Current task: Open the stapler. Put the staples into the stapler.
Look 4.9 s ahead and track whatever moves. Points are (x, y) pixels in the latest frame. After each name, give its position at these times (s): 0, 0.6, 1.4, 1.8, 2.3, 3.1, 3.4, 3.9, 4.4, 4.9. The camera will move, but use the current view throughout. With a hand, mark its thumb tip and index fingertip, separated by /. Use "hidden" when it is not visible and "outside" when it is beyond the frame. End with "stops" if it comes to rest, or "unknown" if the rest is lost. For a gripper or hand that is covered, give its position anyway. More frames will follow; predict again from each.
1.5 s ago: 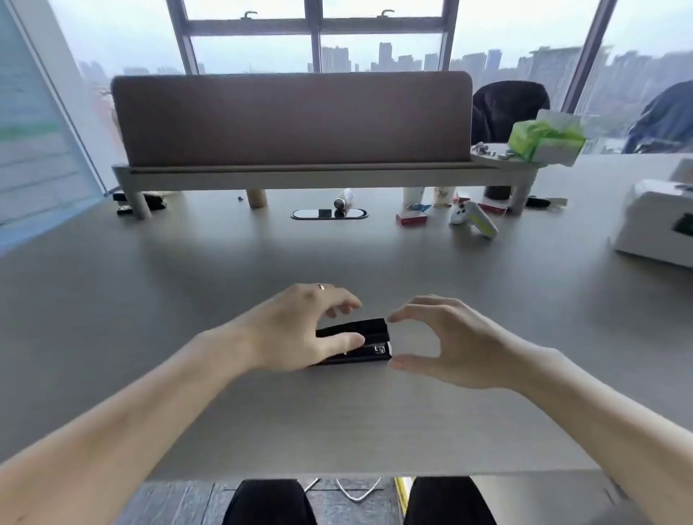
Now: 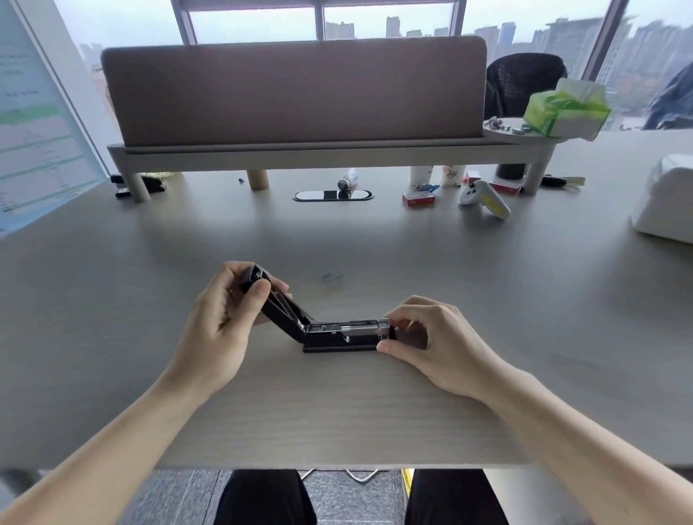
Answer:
strip of silver staples: (332, 277) (332, 277) (332, 277) (332, 277) (336, 267) (354, 285) (353, 284) (355, 299) (361, 322) (365, 325)
left hand: (264, 283)/(269, 285) (302, 336)/(309, 309) (310, 344)/(309, 323) (328, 275)/(319, 258) (327, 267)/(331, 261) (354, 287)/(353, 280) (352, 283)/(345, 272) (349, 300)/(343, 296) (357, 324)/(353, 321) (354, 328)/(357, 321)
right hand: (378, 343)/(385, 333) (378, 344)/(386, 334) (379, 344)/(386, 335) (401, 310)/(398, 298) (400, 307)/(398, 295) (366, 270)/(367, 294) (364, 278)/(363, 287) (376, 307)/(381, 300) (386, 333)/(388, 330) (387, 332)/(389, 332)

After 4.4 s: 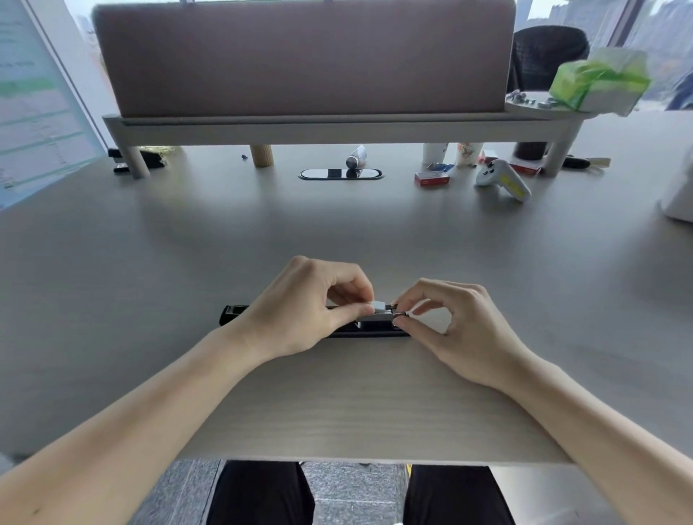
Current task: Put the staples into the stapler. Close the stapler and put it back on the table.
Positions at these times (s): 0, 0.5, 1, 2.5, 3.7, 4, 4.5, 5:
black stapler: (358, 325) (362, 325) (362, 323) (359, 312) (375, 314) (366, 312) (337, 263) (313, 193)
left hand: (370, 309)/(366, 306) (367, 313)/(370, 306) (361, 320)/(358, 313) (370, 310)/(373, 288) (392, 263)/(361, 299) (362, 331)/(355, 298) (332, 274)/(314, 254) (309, 197)/(297, 186)
right hand: (400, 319)/(403, 316) (402, 318)/(405, 317) (402, 319)/(406, 318) (392, 330)/(395, 289) (392, 334)/(397, 279) (402, 347)/(402, 278) (390, 333)/(388, 282) (354, 282)/(352, 244)

